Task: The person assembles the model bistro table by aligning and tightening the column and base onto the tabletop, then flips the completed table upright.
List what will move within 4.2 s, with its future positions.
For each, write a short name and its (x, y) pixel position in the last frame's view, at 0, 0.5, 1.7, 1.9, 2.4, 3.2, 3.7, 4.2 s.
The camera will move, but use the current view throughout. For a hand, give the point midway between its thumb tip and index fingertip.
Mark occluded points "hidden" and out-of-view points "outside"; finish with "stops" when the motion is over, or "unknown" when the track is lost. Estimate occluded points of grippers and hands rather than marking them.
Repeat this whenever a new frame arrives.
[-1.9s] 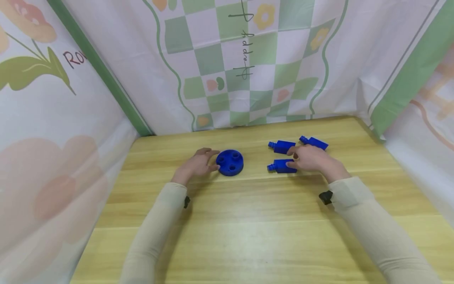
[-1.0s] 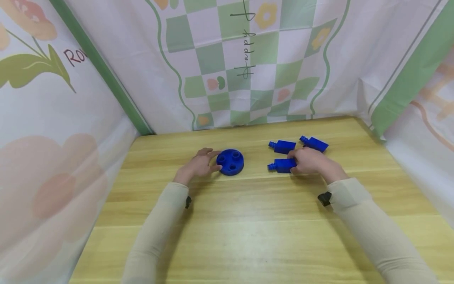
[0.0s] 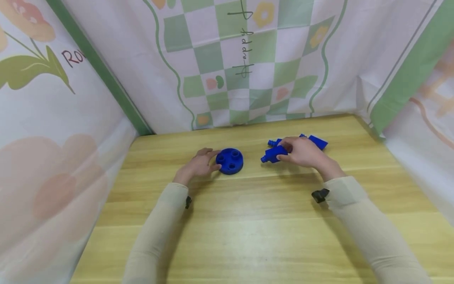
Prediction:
blue threaded table leg: (275, 155) (270, 149) (246, 151) (243, 152) (239, 154) (232, 157) stops
right hand: (288, 152) (282, 148) (256, 148) (252, 150) (247, 153) (237, 157) stops

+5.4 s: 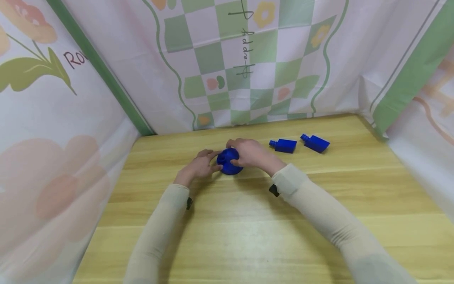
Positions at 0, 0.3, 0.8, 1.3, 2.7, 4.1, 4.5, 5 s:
right hand: (238, 156) (242, 157) (240, 161) (240, 162) (243, 161) (262, 151) (263, 151) (265, 150)

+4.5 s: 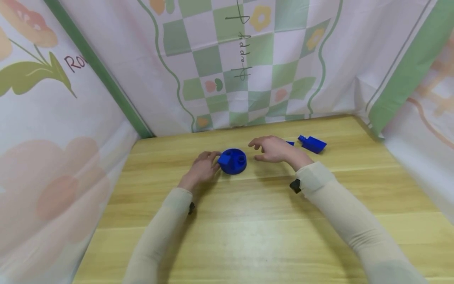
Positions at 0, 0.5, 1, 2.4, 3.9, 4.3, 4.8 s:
blue threaded table leg: (225, 160) (224, 159) (221, 156) (219, 154) stops
blue threaded table leg: (290, 144) hidden hidden (279, 146) (278, 144) (278, 141) (274, 140)
right hand: (261, 152) (263, 150) (267, 149) (289, 143) (293, 143) (290, 138) (285, 136)

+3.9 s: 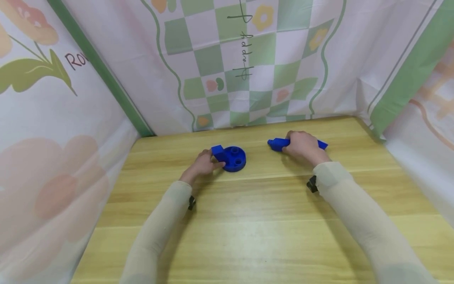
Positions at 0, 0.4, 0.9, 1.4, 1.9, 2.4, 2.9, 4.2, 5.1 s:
blue threaded table leg: (279, 144) (280, 141) (275, 141) (270, 140) (262, 140) (256, 144) (249, 149) (241, 151) (240, 154)
right hand: (294, 144) (291, 138) (286, 136) (281, 134) (273, 135) (265, 140) (258, 145) (248, 148) (245, 154)

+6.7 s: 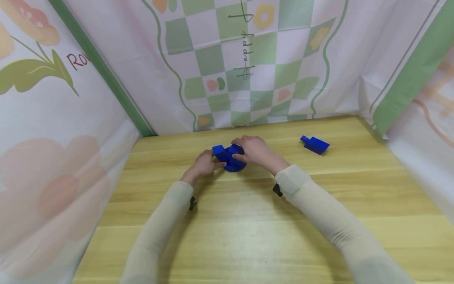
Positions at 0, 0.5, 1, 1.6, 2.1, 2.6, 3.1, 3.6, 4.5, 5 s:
blue threaded table leg: (220, 153) (220, 153) (220, 152) (220, 153) (220, 153) (220, 152) (220, 150) (221, 146) stops
left hand: (231, 156) (231, 156) (231, 156) (231, 156) (232, 156) (228, 153) (227, 149) (227, 145) (225, 148) (240, 160)
right hand: (243, 150) (247, 148) (250, 152) (250, 156) (249, 156) (251, 155) (252, 153) (252, 153) (256, 153) (258, 151)

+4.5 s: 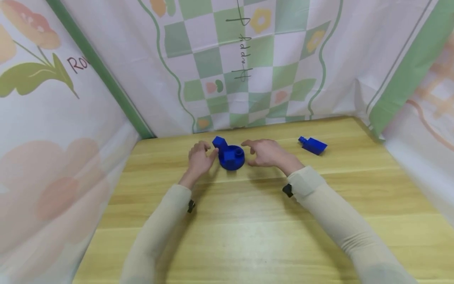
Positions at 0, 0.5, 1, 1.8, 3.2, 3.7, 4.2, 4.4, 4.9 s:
blue threaded table leg: (221, 144) (221, 145) (220, 144) (223, 141) (233, 139) stops
blue threaded table leg: (230, 158) (229, 157) (229, 157) (226, 155) (224, 150) stops
blue threaded table leg: (314, 146) (314, 146) (314, 146) (314, 146) (309, 142) (311, 144) (311, 145) (310, 145) (305, 140)
left hand: (223, 149) (239, 161) (239, 160) (236, 156) (231, 151) stops
right hand: (254, 154) (257, 152) (261, 151) (281, 145) (315, 142) (321, 144) (328, 150) (326, 147) (317, 136)

